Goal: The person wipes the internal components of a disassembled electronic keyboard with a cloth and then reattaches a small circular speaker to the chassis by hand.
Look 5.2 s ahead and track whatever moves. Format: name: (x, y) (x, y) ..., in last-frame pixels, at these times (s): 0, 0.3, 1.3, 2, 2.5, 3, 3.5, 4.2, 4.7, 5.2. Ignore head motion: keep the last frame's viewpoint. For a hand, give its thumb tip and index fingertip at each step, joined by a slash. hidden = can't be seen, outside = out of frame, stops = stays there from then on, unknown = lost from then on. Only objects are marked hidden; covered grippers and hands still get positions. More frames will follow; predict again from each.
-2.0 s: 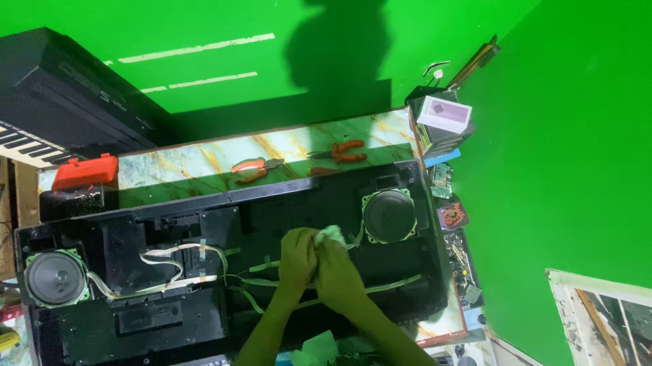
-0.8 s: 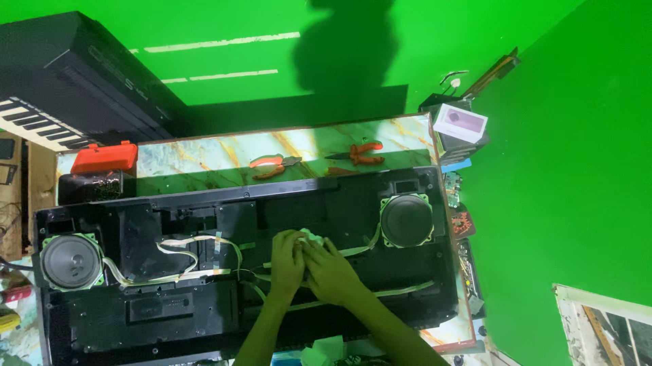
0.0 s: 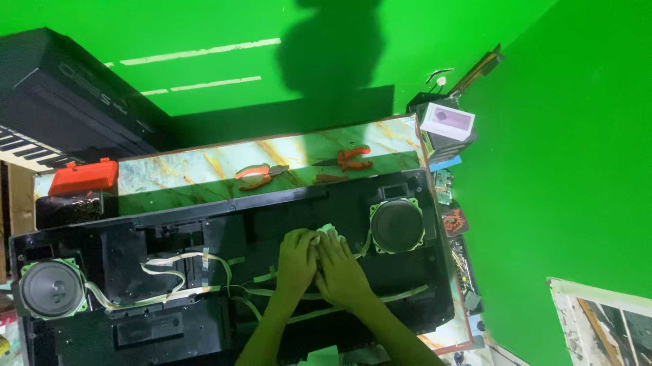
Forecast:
crumpled white cloth: (327, 233) (331, 221) (333, 208) (335, 211) (339, 203) (342, 207) (351, 193) (337, 227) (334, 209) (333, 215)
left hand: (314, 243)/(318, 234) (314, 239)/(316, 230) (314, 235)/(316, 221) (315, 232)/(318, 217) (319, 232)/(320, 217) (318, 225)/(322, 211) (320, 216)/(326, 201) (323, 234)/(325, 222) (316, 233)/(318, 219) (316, 234)/(319, 221)
right hand: (316, 274)/(320, 241) (325, 255)/(324, 228) (321, 238)/(325, 214) (324, 243)/(328, 217) (325, 229)/(332, 205) (327, 235)/(336, 210) (331, 217)/(348, 195) (326, 262)/(330, 233) (323, 243)/(326, 217) (324, 248)/(327, 221)

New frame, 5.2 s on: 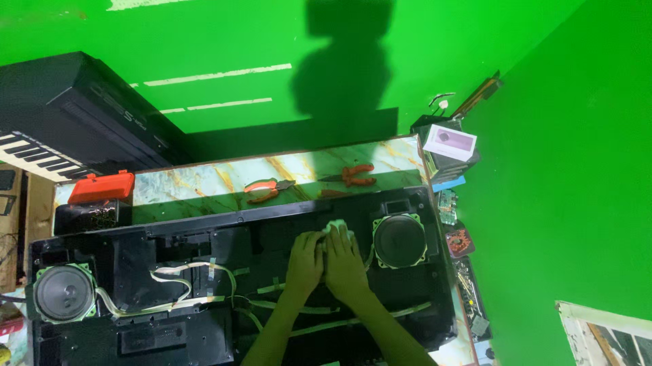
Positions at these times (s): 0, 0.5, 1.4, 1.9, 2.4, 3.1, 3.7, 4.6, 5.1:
crumpled white cloth: (336, 227) (335, 233) (335, 255) (335, 250) (336, 249) (352, 263) (372, 268) (372, 218) hidden
left hand: (319, 245)/(322, 233) (323, 249)/(323, 237) (323, 258)/(323, 249) (326, 261)/(327, 248) (326, 262)/(327, 251) (336, 268)/(336, 257) (368, 265)/(367, 256) (374, 220)/(374, 210) (374, 216)/(373, 207)
right hand: (327, 260)/(330, 233) (328, 264)/(328, 240) (340, 274)/(333, 260) (333, 267)/(329, 256) (341, 257)/(340, 250) (357, 272)/(359, 263) (377, 281)/(373, 268) (381, 224)/(378, 220) (377, 219)/(379, 216)

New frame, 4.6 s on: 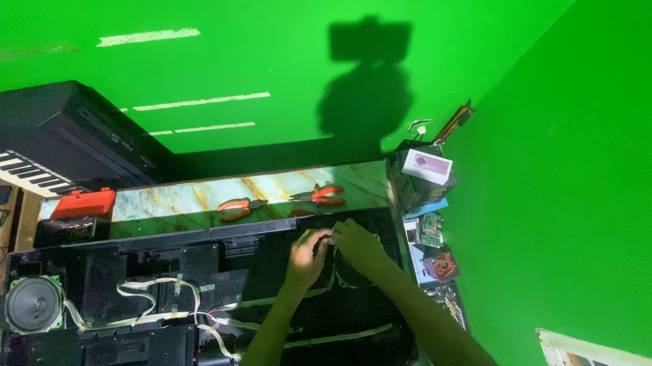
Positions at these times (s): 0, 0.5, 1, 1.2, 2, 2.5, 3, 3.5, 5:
right hand: (338, 244)/(336, 240) (336, 239)/(338, 237) (337, 235)/(334, 230) (346, 241)/(341, 238) (336, 231)/(336, 228) (333, 232)/(338, 230) (343, 233)/(341, 231) (333, 231)/(339, 230) (329, 227)/(334, 227)

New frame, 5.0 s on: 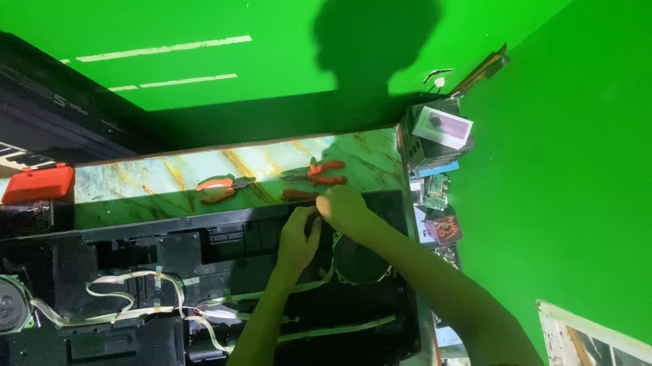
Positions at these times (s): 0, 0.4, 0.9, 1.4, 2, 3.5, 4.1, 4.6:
crumpled white cloth: hidden hidden hidden hidden hidden (325, 262) (381, 275) (399, 267)
left hand: (319, 219)/(317, 209) (318, 220)/(318, 211) (318, 221)/(317, 211) (302, 222)/(306, 216) (307, 247)/(309, 239) (318, 262)/(319, 253) (367, 285)/(367, 274) (375, 296)/(374, 279)
right hand: (323, 208)/(328, 208) (329, 214)/(335, 214) (324, 209)/(328, 209) (317, 228)/(318, 227) (315, 267)/(317, 264) (335, 269)/(327, 258) (392, 282)/(382, 273) (410, 278)/(399, 258)

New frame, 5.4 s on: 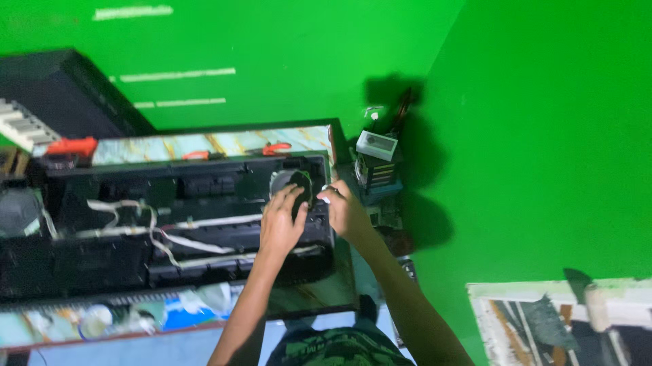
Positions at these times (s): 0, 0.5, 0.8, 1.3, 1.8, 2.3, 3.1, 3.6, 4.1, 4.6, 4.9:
crumpled white cloth: (326, 193) (343, 194) (333, 187) (318, 157) (309, 154) (301, 169) (310, 180) (308, 178) (303, 179) (290, 177) (300, 181)
left hand: (304, 204)/(300, 189) (324, 214)/(313, 199) (317, 206)/(306, 193) (308, 179)/(298, 170) (302, 164)/(291, 157) (296, 169)/(288, 162) (291, 170)/(287, 170) (290, 170)/(286, 170) (292, 171)/(289, 172) (293, 183)/(285, 181) (292, 186)/(287, 185)
right hand: (332, 202)/(321, 195) (349, 197)/(337, 194) (340, 191)/(328, 188) (326, 160)/(314, 158) (315, 153)/(305, 154) (304, 167)/(295, 163) (315, 180)/(309, 181) (317, 177)/(308, 178) (313, 177)/(307, 177) (296, 175)/(291, 175) (307, 178)/(301, 178)

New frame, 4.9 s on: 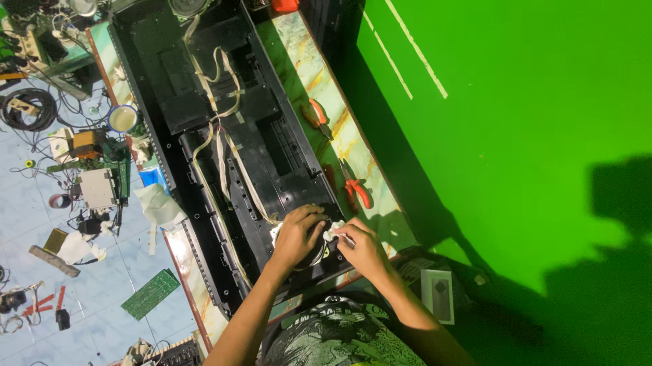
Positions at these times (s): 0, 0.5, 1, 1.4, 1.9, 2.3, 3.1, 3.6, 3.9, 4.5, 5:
crumpled white cloth: (333, 232) (334, 240) (334, 231) (325, 229) (322, 221) (333, 242) (336, 233) (332, 225) (335, 237) (331, 224) (338, 241)
right hand: (341, 239)/(338, 231) (339, 246)/(339, 241) (338, 238)/(335, 232) (334, 234)/(329, 229) (329, 224)/(324, 220) (338, 245)/(338, 240) (338, 237)/(340, 240) (338, 233)/(337, 230) (340, 243)/(337, 237) (341, 228)/(334, 213) (347, 242)/(341, 227)

